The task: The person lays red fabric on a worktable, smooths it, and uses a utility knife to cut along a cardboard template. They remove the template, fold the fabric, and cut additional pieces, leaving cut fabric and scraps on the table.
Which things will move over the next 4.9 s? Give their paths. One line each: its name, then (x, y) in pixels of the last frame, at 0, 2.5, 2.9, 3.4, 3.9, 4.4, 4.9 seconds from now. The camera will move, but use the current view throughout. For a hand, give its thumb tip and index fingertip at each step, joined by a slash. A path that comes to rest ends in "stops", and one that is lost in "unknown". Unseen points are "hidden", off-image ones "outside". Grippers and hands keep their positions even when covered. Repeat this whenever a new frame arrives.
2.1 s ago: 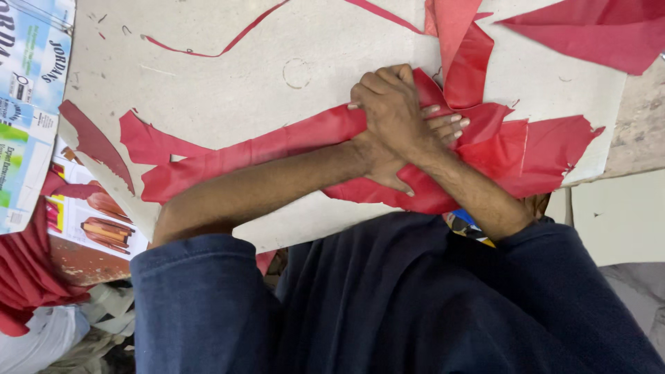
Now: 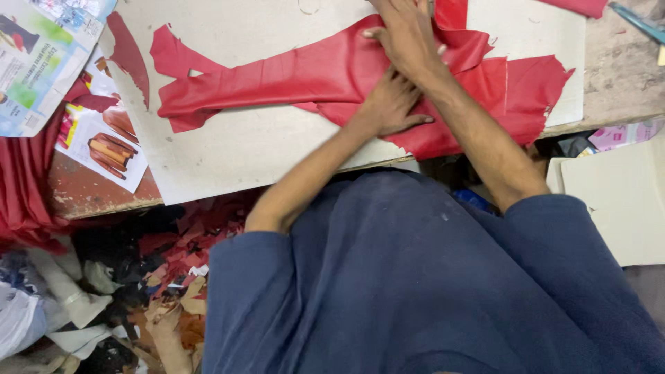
long red leather panel, pale suede side: (450, 12) (417, 23) (368, 84) (349, 80) (351, 78) (362, 73) (367, 80)
long red leather panel, darker smooth side: (312, 75) (217, 95) stops
left hand: (431, 123)/(435, 70) (295, 50)/(298, 39) (261, 101)/(254, 98) (240, 107)/(231, 104) (260, 109)/(235, 88) (261, 118)/(246, 102) (271, 116)/(261, 107)
right hand: (370, 32)/outside outside (439, 82)/(459, 56) (411, 86)/(417, 58) (467, 68)/(481, 37) (486, 55)/(505, 46) (460, 73)/(465, 60)

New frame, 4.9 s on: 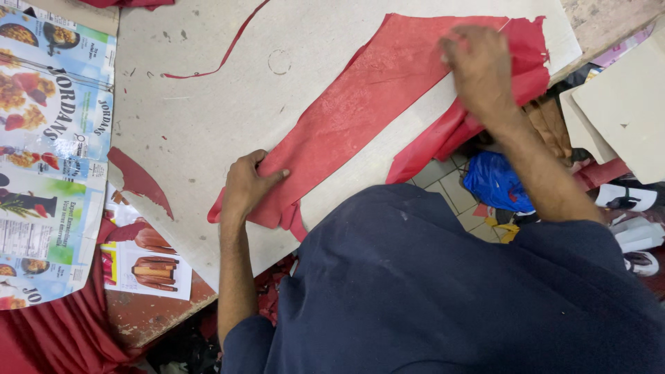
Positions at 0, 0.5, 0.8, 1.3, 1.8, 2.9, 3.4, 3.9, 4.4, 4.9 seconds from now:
long red leather panel, pale suede side: (359, 104) (354, 101) (351, 106) (346, 111) stops
left hand: (286, 176)/(273, 171) (275, 173)/(259, 159) (240, 197)/(232, 193) (205, 195)/(188, 191) (335, 163)/(308, 131) (325, 162)/(298, 128) (326, 161)/(298, 127) (327, 163)/(296, 131) (403, 223)/(396, 210) outside
right hand: (446, 62)/(446, 48) (406, 111)/(402, 91) (405, 115)/(401, 91) (402, 119)/(401, 91) (403, 120)/(405, 91) (431, 89)/(450, 58) (442, 80)/(457, 51) (443, 80)/(449, 53) (400, 113)/(391, 93) (177, 136)/(123, 137)

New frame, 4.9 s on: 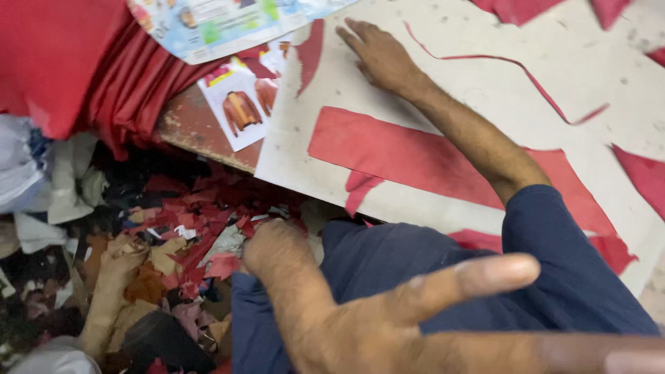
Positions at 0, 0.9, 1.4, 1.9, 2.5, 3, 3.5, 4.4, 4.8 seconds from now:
cardboard sleeve template with printed back: (234, 21) outside (412, 117) (446, 202) (444, 196) (443, 195) (453, 199) (458, 198) (460, 198)
left hand: (490, 365)/outside (258, 46)/outside (239, 159)/(217, 105) (296, 179)/(288, 153) (299, 166)/(291, 141) (299, 162)/(293, 138) (401, 146)/(414, 135) (425, 147)/(424, 137) (416, 151)/(424, 137)
right hand: (359, 65)/(340, 28) (267, 6)/outside unknown

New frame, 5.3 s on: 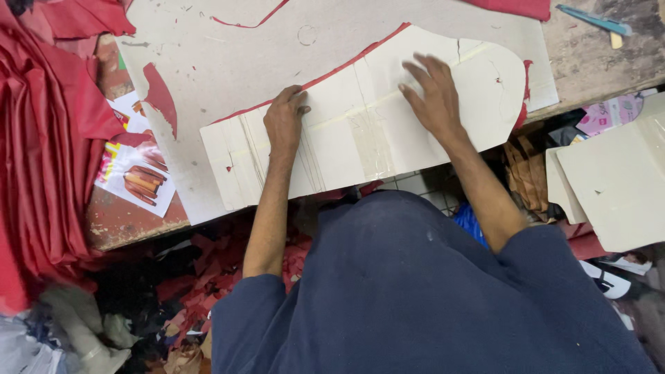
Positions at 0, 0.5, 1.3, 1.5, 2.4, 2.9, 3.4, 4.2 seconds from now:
left hand: (302, 106)/(302, 92) (230, 148)/(194, 150) (211, 152)/(207, 145) (220, 148)/(210, 141) (316, 130)/(298, 104) (316, 132)/(299, 106) (315, 133)/(302, 111) (310, 124)/(299, 105)
right hand: (402, 94)/(407, 72) (391, 78)/(409, 46) (391, 81)/(410, 47) (391, 83)/(409, 47) (413, 79)/(432, 41) (417, 88)/(428, 59) (421, 83)/(424, 59) (544, 11)/outside

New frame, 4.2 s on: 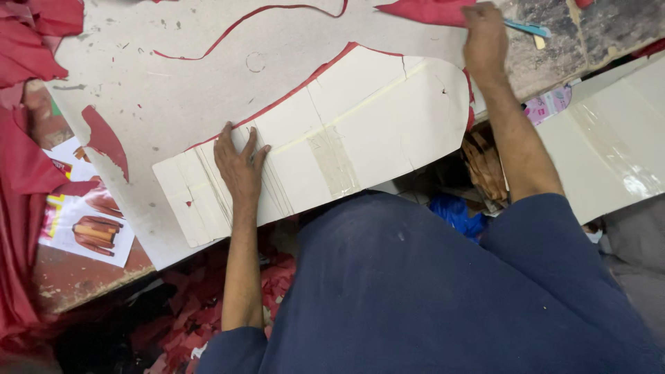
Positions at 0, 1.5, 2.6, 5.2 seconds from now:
blue utility knife: (525, 27) (255, 122) (314, 84) hidden
left hand: (269, 149)/(254, 131) (220, 146)/(189, 139) (265, 125)/(258, 113) (274, 118)/(257, 105)
right hand: (471, 23)/(459, 4) (228, 136)/(215, 133) (289, 106)/(276, 104) unknown

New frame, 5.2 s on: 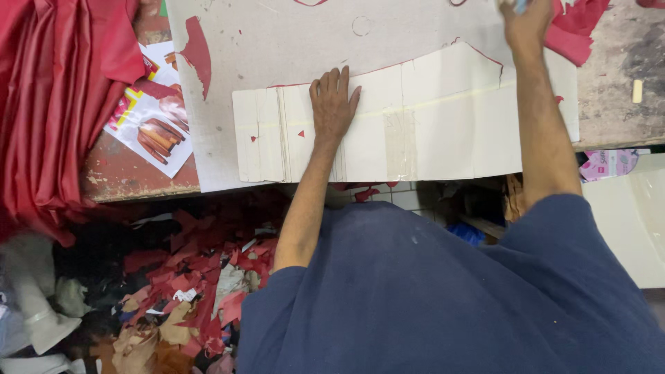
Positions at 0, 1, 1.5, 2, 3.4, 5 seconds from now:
long red leather panel, pale suede side: hidden (511, 98) (399, 91) (402, 118) (386, 102) hidden
long red leather panel, darker smooth side: (403, 67) (403, 67) (403, 67) (403, 67) (262, 133) hidden
cardboard sleeve template with printed back: (400, 123) hidden hidden hidden hidden outside
blue utility knife: hidden hidden outside (476, 127) (520, 79) (500, 120)
ragged red leather remnant: (503, 137) (503, 137) (503, 137) (503, 137) (503, 137) (512, 126)
left hand: (358, 88)/(347, 69) (385, 117)/(381, 99) (317, 116)/(300, 98) (363, 151)/(353, 110) (247, 107)/(239, 113) outside

